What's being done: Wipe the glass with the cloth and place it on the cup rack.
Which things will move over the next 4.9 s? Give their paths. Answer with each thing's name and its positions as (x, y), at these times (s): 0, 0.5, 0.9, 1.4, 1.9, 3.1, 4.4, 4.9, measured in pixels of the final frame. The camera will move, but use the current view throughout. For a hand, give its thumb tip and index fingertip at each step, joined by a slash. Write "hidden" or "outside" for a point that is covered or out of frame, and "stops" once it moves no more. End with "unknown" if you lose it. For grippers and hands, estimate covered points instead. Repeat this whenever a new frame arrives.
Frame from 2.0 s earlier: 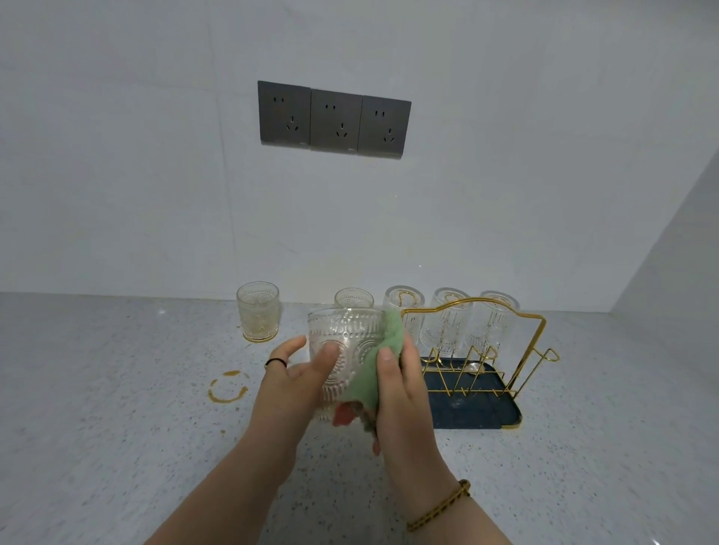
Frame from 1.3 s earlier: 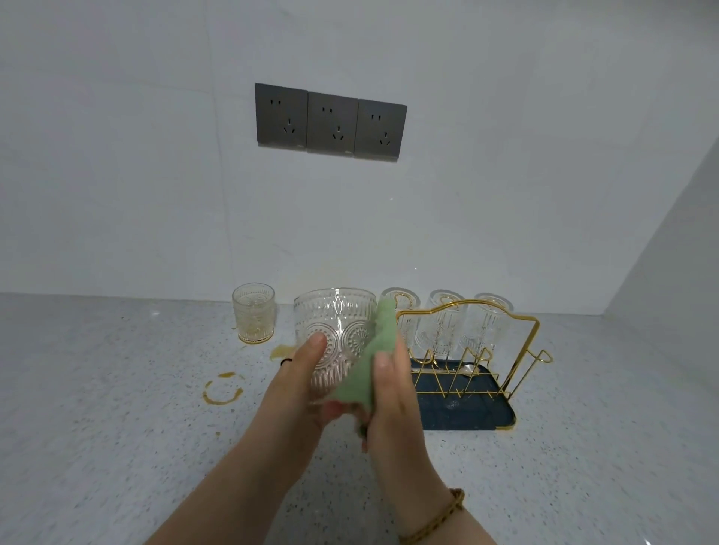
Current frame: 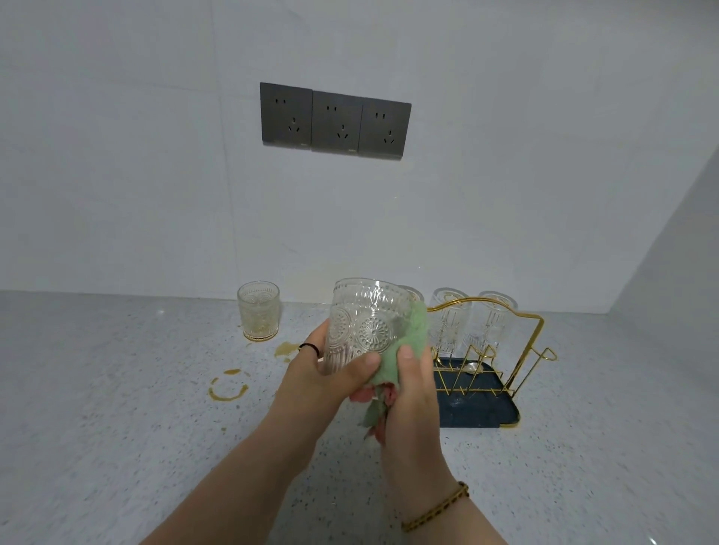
clear embossed glass tumbler: (368, 331) (347, 330) (339, 331) (335, 328) (358, 338) (342, 333) (343, 329) (365, 349)
green and pink cloth: (395, 360) (386, 341) (387, 351) (359, 348) (393, 355) (374, 348) (377, 356) (413, 349)
left hand: (381, 359)/(371, 324) (399, 351)/(383, 336) (364, 355)/(372, 342) (351, 339)/(376, 358) (363, 329)/(351, 319) (370, 369)/(347, 365) (349, 336)/(371, 355) (353, 356)/(381, 353)
right hand: (392, 338)/(383, 313) (370, 342)/(379, 284) (381, 331)/(366, 313) (343, 342)/(363, 287) (389, 327)/(363, 315) (347, 346)/(372, 296) (361, 350)/(370, 308) (392, 318)/(357, 322)

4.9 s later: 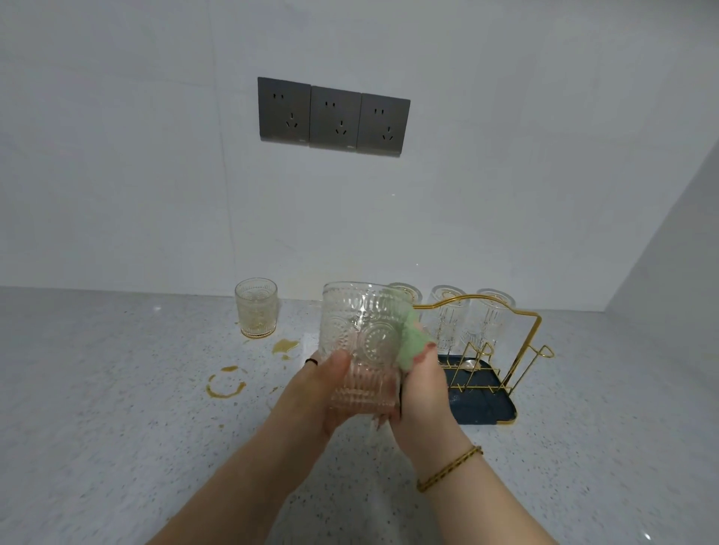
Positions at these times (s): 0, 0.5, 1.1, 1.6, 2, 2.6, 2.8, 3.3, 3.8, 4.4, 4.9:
clear embossed glass tumbler: (364, 346) (364, 335) (352, 338) (346, 335) (361, 353) (349, 334) (356, 341) (363, 349) (360, 392) (358, 429) (350, 411)
green and pink cloth: (412, 346) (391, 349) (394, 351) (378, 356) (405, 354) (371, 355) (400, 343) (410, 347) (404, 330) (390, 428) (365, 424)
left hand: (353, 353)/(380, 350) (349, 345)/(347, 336) (365, 347)/(385, 371) (344, 345)/(377, 383) (359, 351)/(366, 365) (353, 356)/(373, 374) (363, 358)/(378, 371) (379, 371)/(353, 376) (370, 440)/(366, 383) (362, 457)/(374, 416) (328, 393)/(347, 381)
right hand: (391, 315)/(356, 319) (378, 334)/(392, 295) (373, 339)/(356, 312) (355, 358)/(367, 299) (396, 334)/(357, 329) (359, 366)/(377, 290) (379, 357)/(364, 338) (381, 346)/(377, 312) (397, 307)/(374, 312) (384, 466)/(367, 454) (355, 464)/(372, 484)

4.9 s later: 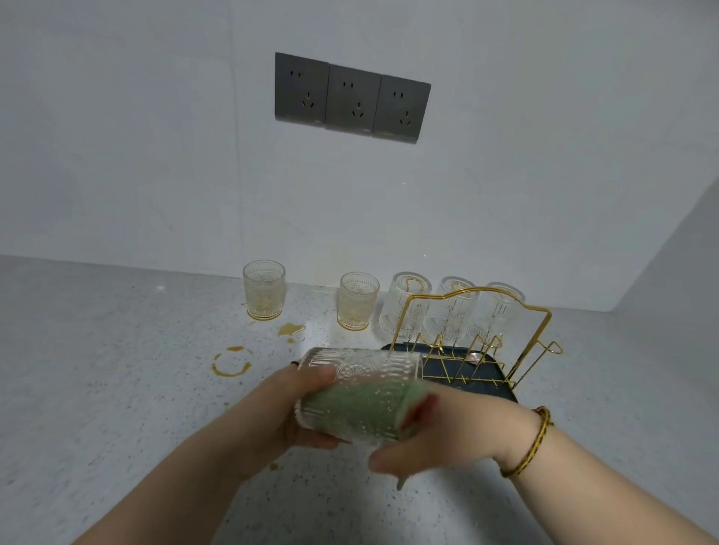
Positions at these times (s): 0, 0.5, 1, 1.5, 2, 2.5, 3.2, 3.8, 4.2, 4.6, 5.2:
clear embossed glass tumbler: (359, 396) (346, 395) (335, 391) (333, 401) (335, 397) (345, 399) (355, 403) (354, 409) (367, 403) (368, 399) (339, 421)
green and pink cloth: (376, 409) (363, 398) (355, 390) (352, 397) (352, 401) (358, 404) (377, 408) (371, 412) (386, 400) (388, 395) (379, 371)
left hand: (340, 377)/(357, 367) (331, 380)/(352, 367) (333, 404)/(332, 335) (309, 405)/(334, 352) (332, 379)/(345, 361) (344, 381)/(345, 365) (336, 396)/(346, 357) (344, 391)/(355, 386) (348, 418)/(354, 373) (354, 406)/(362, 389) (348, 447)/(356, 402)
right hand: (364, 448)/(382, 468) (341, 427)/(345, 429) (336, 368)/(307, 371) (329, 397)/(297, 381) (335, 409)/(320, 424) (336, 406)/(327, 404) (365, 454)/(322, 402) (356, 476)/(361, 437) (386, 435)/(369, 414) (390, 408)/(360, 381) (357, 347)/(354, 369)

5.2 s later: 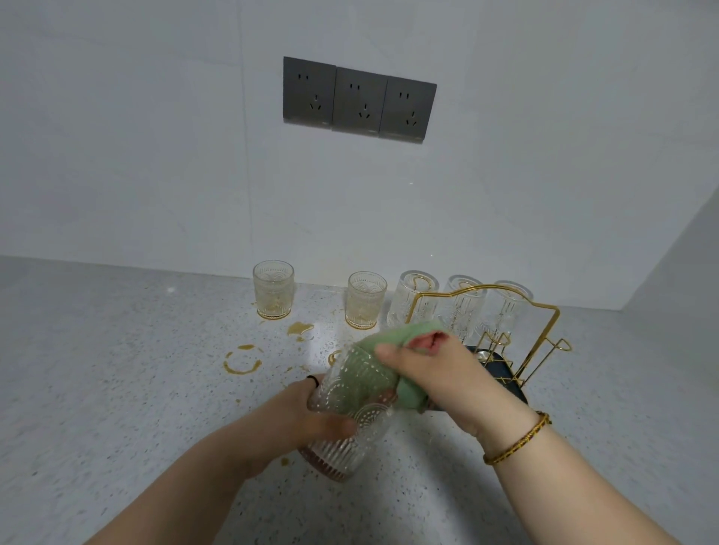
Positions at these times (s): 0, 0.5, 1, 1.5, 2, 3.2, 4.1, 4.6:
clear embossed glass tumbler: (349, 414) (322, 322) (335, 317) (343, 334) (346, 338) (364, 383) (354, 391) (350, 392)
green and pink cloth: (388, 365) (418, 376) (396, 404) (396, 413) (400, 410) (396, 362) (386, 365) (382, 369)
left hand: (359, 437)/(365, 396) (359, 359)/(326, 307) (392, 360)/(335, 307) (372, 374)/(331, 316) (379, 386)/(342, 322) (382, 439)/(365, 332) (314, 359)/(367, 393) (314, 348)/(362, 380)
right hand: (366, 342)/(364, 363) (453, 362)/(409, 332) (437, 388)/(359, 339) (413, 371)/(360, 342) (423, 366)/(375, 352) (369, 338)/(372, 338) (372, 341)/(367, 335) (373, 343)/(362, 332)

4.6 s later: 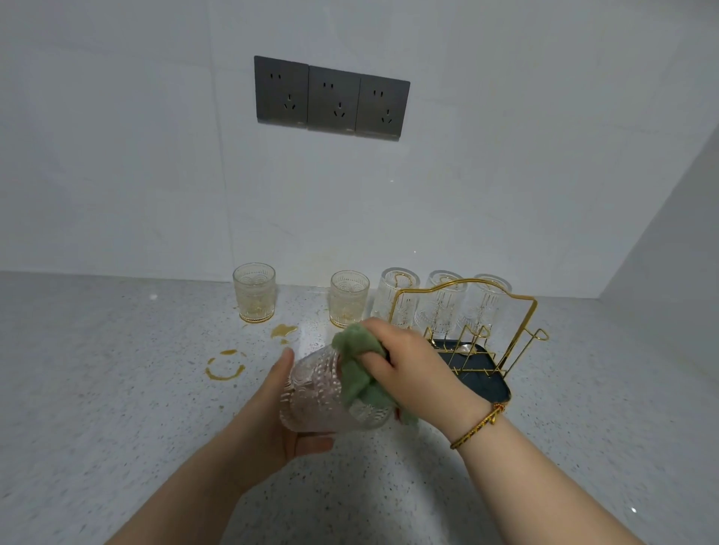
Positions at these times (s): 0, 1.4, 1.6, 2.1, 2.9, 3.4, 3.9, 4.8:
clear embossed glass tumbler: (331, 392) (341, 376) (341, 396) (346, 410) (489, 338) (536, 336) (522, 360) (521, 353)
green and pink cloth: (362, 367) (384, 375) (372, 366) (375, 375) (591, 403) (628, 419) (610, 402) (584, 394)
left hand: (293, 350)/(344, 380) (316, 375)/(336, 344) (305, 369)/(356, 401) (313, 381)/(357, 411) (492, 334)/(456, 283) (568, 347)/(551, 285) (553, 366)/(545, 308) (535, 358)/(539, 367)
right hand: (352, 342)/(341, 331) (366, 341)/(361, 352) (363, 348)/(346, 338) (364, 360)/(347, 345) (602, 381)/(602, 373) (637, 398)/(625, 388) (620, 382)/(600, 369) (639, 376)/(543, 350)

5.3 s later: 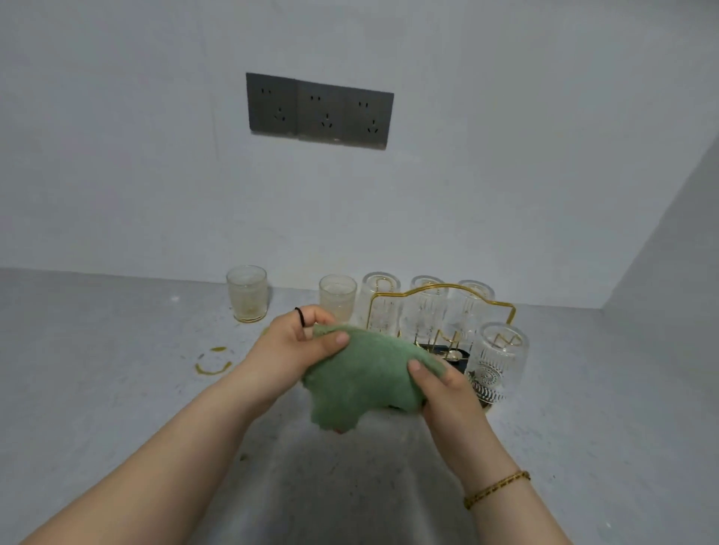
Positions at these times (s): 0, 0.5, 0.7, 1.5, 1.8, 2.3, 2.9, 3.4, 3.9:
green and pink cloth: (365, 374) (253, 374) (221, 362) (202, 362) (235, 364) (317, 334) (329, 338) (317, 335) (228, 326)
clear embossed glass tumbler: (337, 299) (337, 299) (337, 299) (337, 299) (337, 299) (337, 299) (335, 300) (276, 317) (194, 332)
left hand: (349, 335)/(341, 336) (228, 329)/(235, 332) (212, 338)/(195, 334) (230, 329)/(216, 303) (256, 323)/(251, 304) (312, 308)/(305, 291) (347, 312)/(331, 289) (286, 308)/(284, 305) (206, 296)/(250, 309)
right hand: (402, 360)/(390, 353) (258, 333)/(246, 331) (218, 335)/(228, 334) (188, 344)/(215, 326) (221, 344)/(232, 334) (324, 328)/(321, 317) (333, 330)/(328, 329) (322, 319)/(327, 323) (233, 317)/(226, 302)

